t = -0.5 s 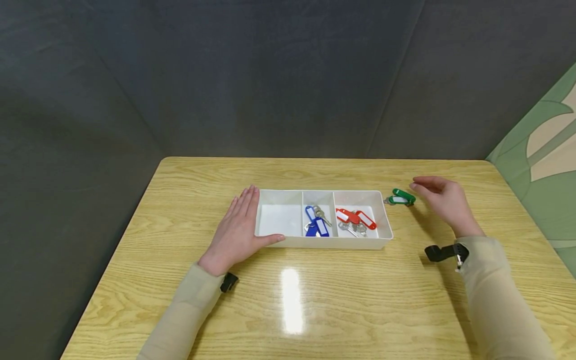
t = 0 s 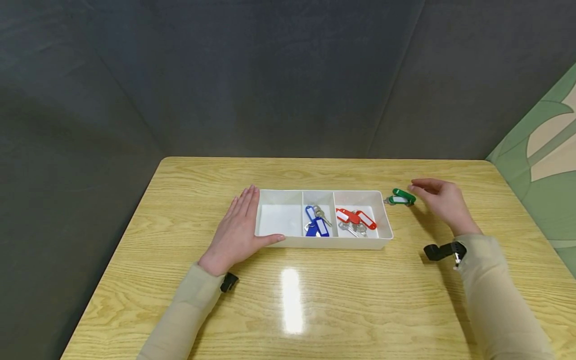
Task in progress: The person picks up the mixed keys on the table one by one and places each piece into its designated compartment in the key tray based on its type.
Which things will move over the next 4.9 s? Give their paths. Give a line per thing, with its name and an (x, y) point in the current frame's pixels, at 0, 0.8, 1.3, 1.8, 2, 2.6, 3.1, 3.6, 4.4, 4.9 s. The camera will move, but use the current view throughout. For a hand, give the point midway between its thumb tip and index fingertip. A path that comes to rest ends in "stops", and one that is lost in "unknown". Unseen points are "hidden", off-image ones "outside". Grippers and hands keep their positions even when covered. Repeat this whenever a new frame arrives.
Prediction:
right hand: (417, 185) (414, 190) (414, 193) (413, 195) (413, 196) (413, 196) (415, 196) (416, 196) stops

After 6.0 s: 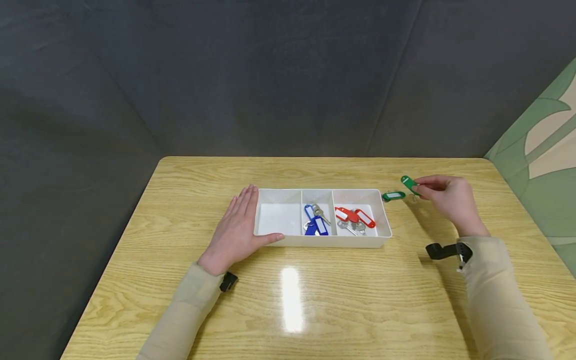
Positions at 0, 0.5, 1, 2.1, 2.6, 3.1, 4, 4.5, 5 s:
key with green tag: (410, 185) (411, 183) (411, 181) (408, 177) (406, 176) (402, 174) (393, 173) (384, 172) (380, 176)
right hand: (422, 185) (422, 182) (422, 180) (420, 175) (418, 174) (414, 173) (404, 172) (396, 172) (391, 174)

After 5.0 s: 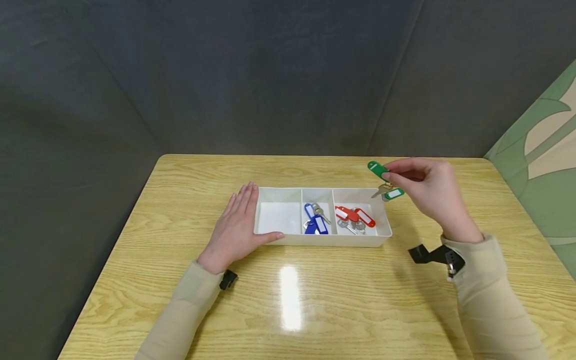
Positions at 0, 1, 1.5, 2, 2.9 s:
key with green tag: (381, 175) (371, 177) (360, 178) (344, 177) (317, 174)
right hand: (392, 173) (383, 176) (370, 178) (354, 176) (327, 173)

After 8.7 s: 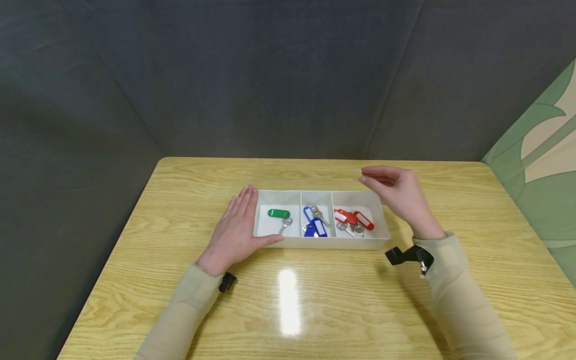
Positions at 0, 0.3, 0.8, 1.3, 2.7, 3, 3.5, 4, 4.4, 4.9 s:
right hand: (367, 175) (374, 175) (384, 174) (393, 175) (397, 186) (395, 189) (394, 193) (391, 198) stops

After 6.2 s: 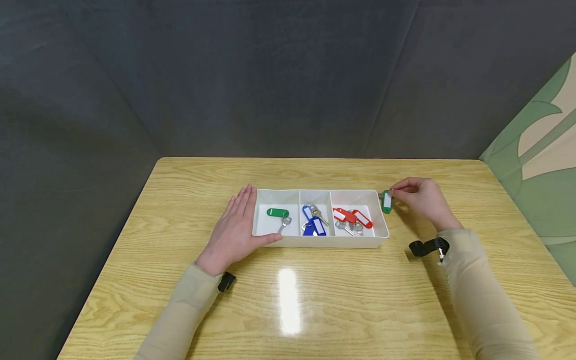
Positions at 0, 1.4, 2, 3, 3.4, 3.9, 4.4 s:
key with green white-labelled tag: (387, 200) (391, 192) (390, 187) (382, 183) (378, 182) (373, 182) (365, 181)
right hand: (397, 192) (403, 182) (402, 177) (394, 172) (390, 172) (385, 172) (377, 171)

